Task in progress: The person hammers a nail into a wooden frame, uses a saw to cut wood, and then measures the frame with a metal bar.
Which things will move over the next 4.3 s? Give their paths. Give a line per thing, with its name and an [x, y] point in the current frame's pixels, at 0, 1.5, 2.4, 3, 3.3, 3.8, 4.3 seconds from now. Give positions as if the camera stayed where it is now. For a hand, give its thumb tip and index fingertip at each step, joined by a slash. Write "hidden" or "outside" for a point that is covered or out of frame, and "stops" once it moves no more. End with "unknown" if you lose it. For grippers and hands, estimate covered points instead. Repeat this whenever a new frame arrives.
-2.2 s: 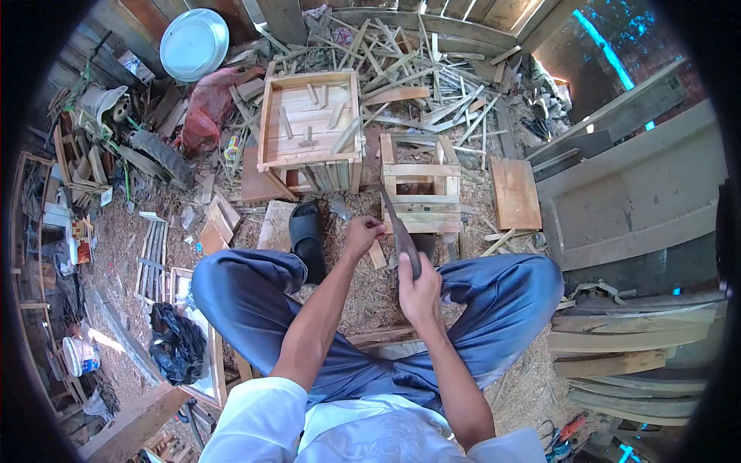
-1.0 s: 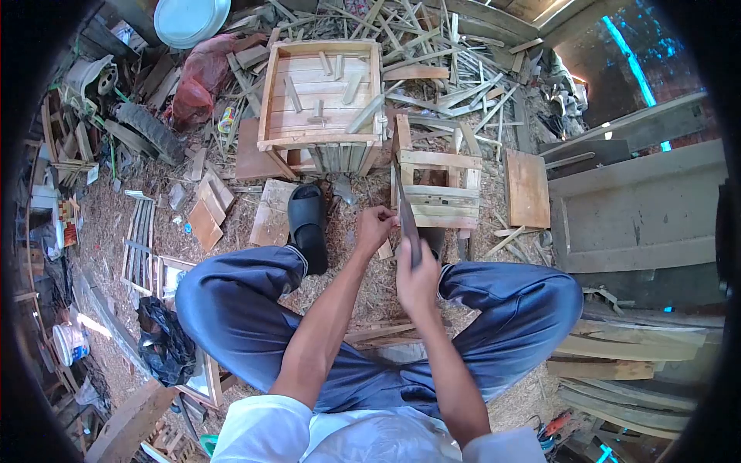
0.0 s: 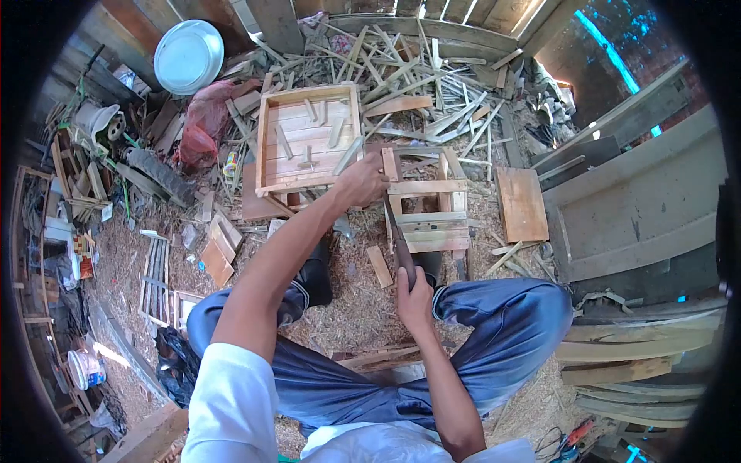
hand saw with dark wooden handle: [399, 241] [400, 259] [400, 261] [394, 243] [394, 232] [396, 248] [401, 272]
left hand: [371, 189]/[384, 185] [384, 185]/[374, 185] stops
right hand: [404, 266]/[408, 272] [402, 292]/[405, 298] [408, 295]/[412, 299] [394, 267]/[398, 275] [392, 251]/[396, 259] [395, 274]/[399, 281] [406, 311]/[411, 313]

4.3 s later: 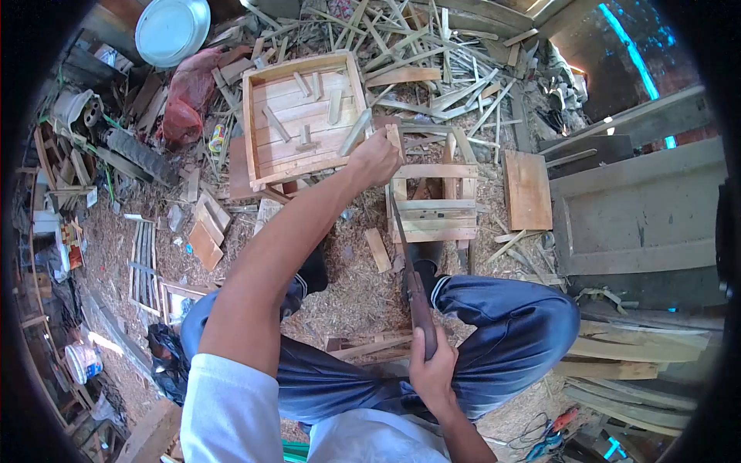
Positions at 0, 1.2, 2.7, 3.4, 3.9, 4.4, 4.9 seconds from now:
hand saw with dark wooden handle: [411, 275] [416, 272] [417, 280] [408, 257] [400, 325] [413, 273] [409, 277]
right hand: [416, 319]/[419, 319] [420, 319]/[422, 316] [424, 322]/[423, 320] [416, 294]/[416, 298] [406, 348]/[412, 354] [419, 319]/[424, 328] [411, 319]/[415, 319]

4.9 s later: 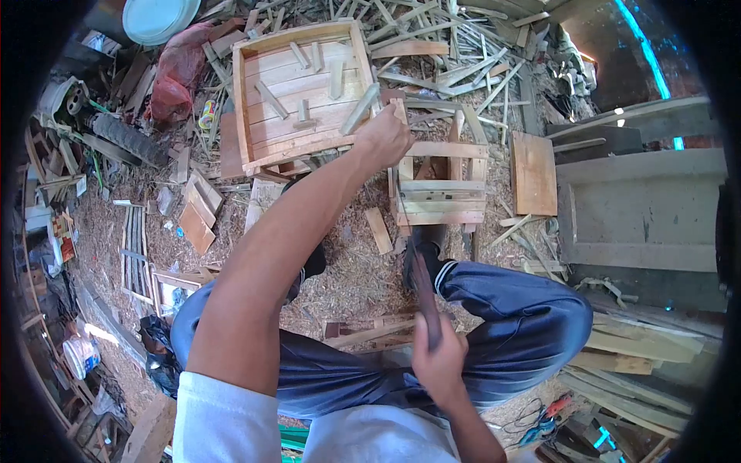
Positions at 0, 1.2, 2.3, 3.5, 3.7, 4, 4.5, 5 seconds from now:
hand saw with dark wooden handle: [419, 269] [414, 242] [420, 269] [423, 261] [414, 229] [407, 209] [402, 271] [423, 266]
right hand: [421, 315]/[425, 314] [412, 285]/[413, 290] [423, 309]/[423, 304] [427, 310]/[426, 312] [410, 260]/[411, 264] [411, 238]/[410, 245] [404, 303]/[406, 304] [428, 318]/[432, 323]

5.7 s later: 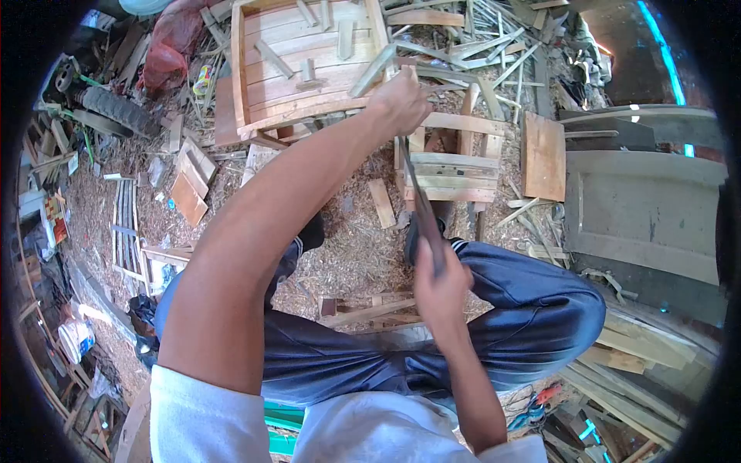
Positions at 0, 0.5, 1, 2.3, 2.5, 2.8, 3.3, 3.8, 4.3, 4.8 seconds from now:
hand saw with dark wooden handle: [424, 213] [418, 198] [435, 243] [437, 233] [427, 202] [423, 186] [428, 203] [442, 248] [434, 218] [417, 185]
right hand: [424, 242]/[431, 255] [414, 226]/[417, 233] [440, 295]/[439, 290] [447, 288]/[443, 287] [431, 235]/[430, 242] [425, 209]/[424, 223] [434, 234]/[434, 244] [453, 302]/[449, 296] [442, 261]/[438, 268] [424, 211]/[421, 226]

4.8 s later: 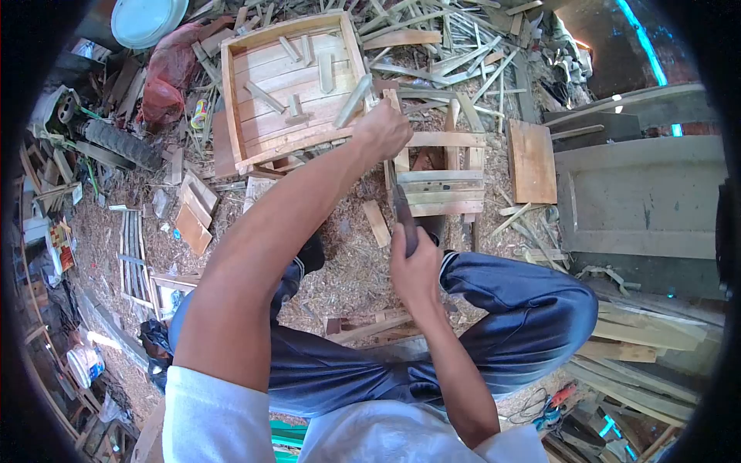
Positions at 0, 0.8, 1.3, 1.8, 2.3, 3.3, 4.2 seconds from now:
hand saw with dark wooden handle: [401, 204] [405, 216] [434, 269] [428, 257] [409, 215] [420, 242] [425, 266]
right hand: [408, 228]/[408, 241] [409, 248]/[411, 256] [447, 328]/[445, 333] [434, 303]/[440, 312] [416, 248]/[418, 252] [430, 290]/[430, 287] [428, 310]/[431, 300]

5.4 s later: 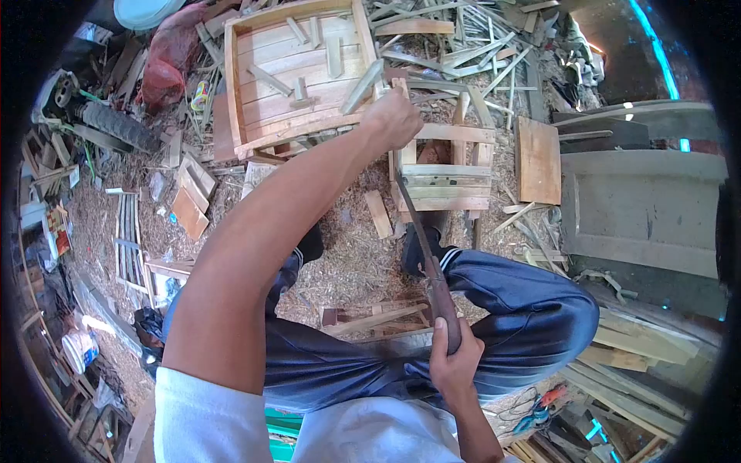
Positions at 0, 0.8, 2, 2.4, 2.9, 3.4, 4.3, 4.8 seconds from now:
hand saw with dark wooden handle: [431, 266] [427, 263] [420, 237] [410, 211] [420, 243] [419, 244] [576, 198] [590, 202]
left hand: [405, 127]/[397, 127] [405, 126]/[397, 126] [404, 128]/[397, 127] [402, 127]/[395, 127] [403, 126]/[396, 125] [407, 122]/[400, 122] [424, 133]/[440, 118] [408, 201]/[400, 196]
right hand: [434, 309]/[437, 300] [429, 308]/[433, 295] [431, 285]/[433, 294] [412, 243]/[415, 254] [424, 287]/[425, 286] [431, 287]/[429, 295] [585, 255]/[579, 272] [607, 239]/[589, 242]

